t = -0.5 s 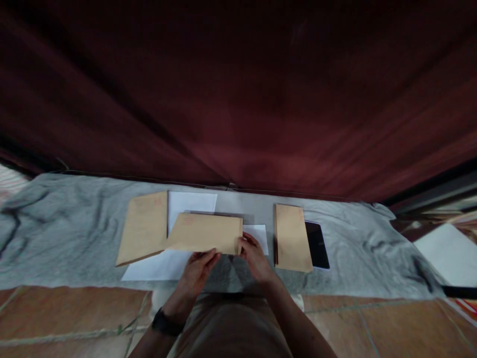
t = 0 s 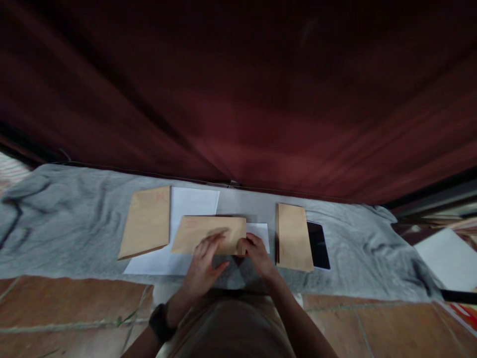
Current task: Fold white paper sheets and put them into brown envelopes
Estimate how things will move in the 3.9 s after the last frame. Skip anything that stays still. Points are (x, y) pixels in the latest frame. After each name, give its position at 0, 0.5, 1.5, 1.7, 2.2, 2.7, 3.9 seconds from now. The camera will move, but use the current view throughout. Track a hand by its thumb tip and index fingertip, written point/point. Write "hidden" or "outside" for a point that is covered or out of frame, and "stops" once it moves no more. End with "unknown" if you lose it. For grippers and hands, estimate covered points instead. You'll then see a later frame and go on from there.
brown envelope: (209, 235) (214, 239) (220, 242) (219, 242) (220, 240) (222, 241) (223, 243)
left hand: (227, 260)/(225, 240) (213, 262)/(221, 224) (223, 245)/(231, 224) (219, 245)/(221, 226) (228, 258)/(222, 228) (232, 262)/(228, 229) (230, 264)/(236, 228)

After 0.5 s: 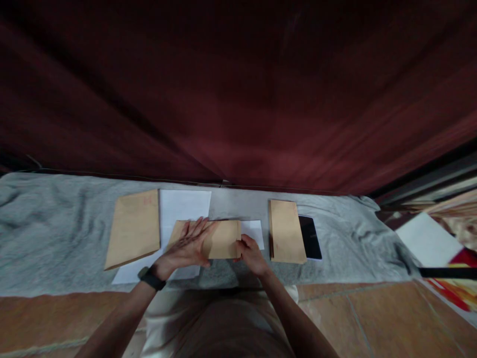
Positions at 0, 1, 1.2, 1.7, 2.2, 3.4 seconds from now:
brown envelope: (206, 240) (212, 243) (211, 243) (213, 241) (214, 241) (215, 244)
left hand: (207, 264)/(214, 224) (217, 245)/(224, 224) (213, 246)/(214, 226) (223, 258)/(214, 229) (227, 262)/(221, 229) (224, 264)/(229, 227)
right hand: (234, 243)/(232, 244) (223, 241)/(221, 226) (218, 247)/(220, 231) (241, 250)/(243, 231) (247, 235)/(247, 233) (239, 231)/(234, 235)

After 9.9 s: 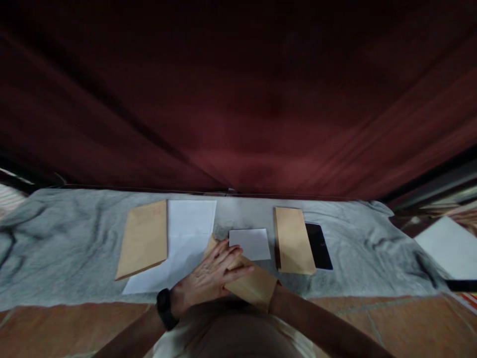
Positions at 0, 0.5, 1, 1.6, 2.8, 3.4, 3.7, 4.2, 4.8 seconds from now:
brown envelope: (240, 272) (226, 265) (212, 248) (207, 248) (203, 250) (202, 250) (203, 249) (204, 249) (211, 248)
folded white paper: (250, 244) (250, 244) (250, 244) (250, 244) (255, 244) (258, 248) (258, 251) (255, 250) (251, 253)
left hand: (228, 286)/(250, 267) (220, 278)/(243, 259) (216, 260)/(229, 233) (216, 258)/(222, 227) (213, 260)/(217, 227) (213, 263)/(219, 229) (213, 263)/(220, 230) (213, 264)/(222, 231) (218, 266)/(229, 232)

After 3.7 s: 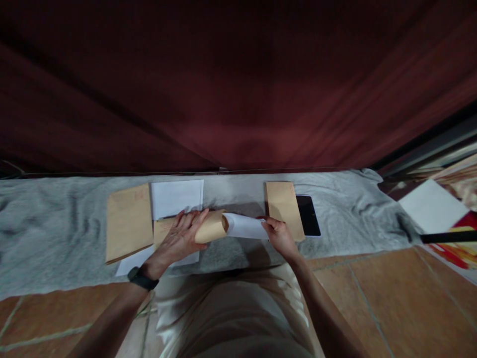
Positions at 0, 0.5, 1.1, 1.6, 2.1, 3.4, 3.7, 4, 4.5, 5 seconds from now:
brown envelope: (191, 230) (192, 230) (200, 228) (210, 225) (228, 203) (230, 203) (229, 204) (228, 204) (228, 202) (228, 208)
folded white paper: (246, 227) (243, 226) (239, 229) (248, 223) (256, 216) hidden hidden hidden hidden hidden
left hand: (204, 241)/(207, 210) (204, 242)/(209, 211) (209, 243)/(216, 211) (216, 239)/(227, 211) (221, 224)/(205, 203) (227, 231)/(221, 215) (221, 232)/(221, 217) (220, 233)/(221, 219) (235, 213)/(237, 199) (238, 191)/(242, 180)
right hand: (262, 223)/(254, 223) (257, 224)/(254, 226) (246, 225)/(245, 235) (240, 228)/(238, 235) (250, 214)/(248, 223) (238, 235)/(237, 235) (250, 235)/(242, 230) (247, 231)/(237, 222) (243, 233)/(234, 226) (242, 232)/(233, 224)

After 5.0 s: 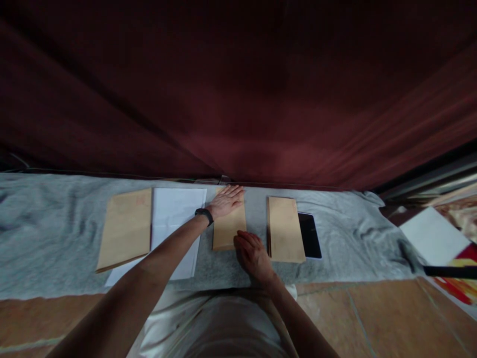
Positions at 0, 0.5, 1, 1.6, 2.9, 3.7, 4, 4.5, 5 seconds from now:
left hand: (241, 203)/(245, 193) (242, 211)/(247, 200) (241, 235)/(250, 224) (239, 265)/(248, 247) (225, 267)/(238, 263) (235, 234)/(241, 221) (232, 245)/(239, 231) (226, 249)/(233, 240) (223, 247)/(231, 238)
right hand: (242, 248)/(233, 239) (243, 246)/(235, 239) (250, 242)/(241, 238) (235, 212)/(231, 200) (226, 245)/(216, 235) (228, 269)/(221, 258) (248, 250)/(238, 241) (243, 247)/(238, 243) (241, 244)/(237, 239)

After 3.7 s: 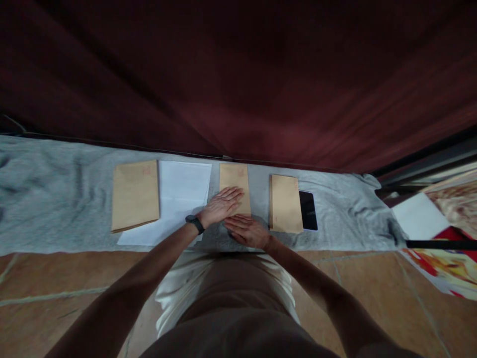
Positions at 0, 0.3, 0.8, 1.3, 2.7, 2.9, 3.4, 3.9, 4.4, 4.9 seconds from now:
left hand: (238, 206)/(244, 196) (235, 215)/(242, 204) (230, 218)/(236, 211) (227, 217)/(234, 210) (232, 233)/(234, 218) (231, 234)/(234, 220) unknown
right hand: (232, 235)/(225, 226) (250, 221)/(241, 212) (246, 218)/(240, 215) (244, 215)/(240, 211) (236, 229)/(236, 214) (228, 221)/(226, 206) (237, 179)/(240, 168) (225, 194)/(221, 182) (226, 218)/(219, 206) (229, 234)/(230, 213)

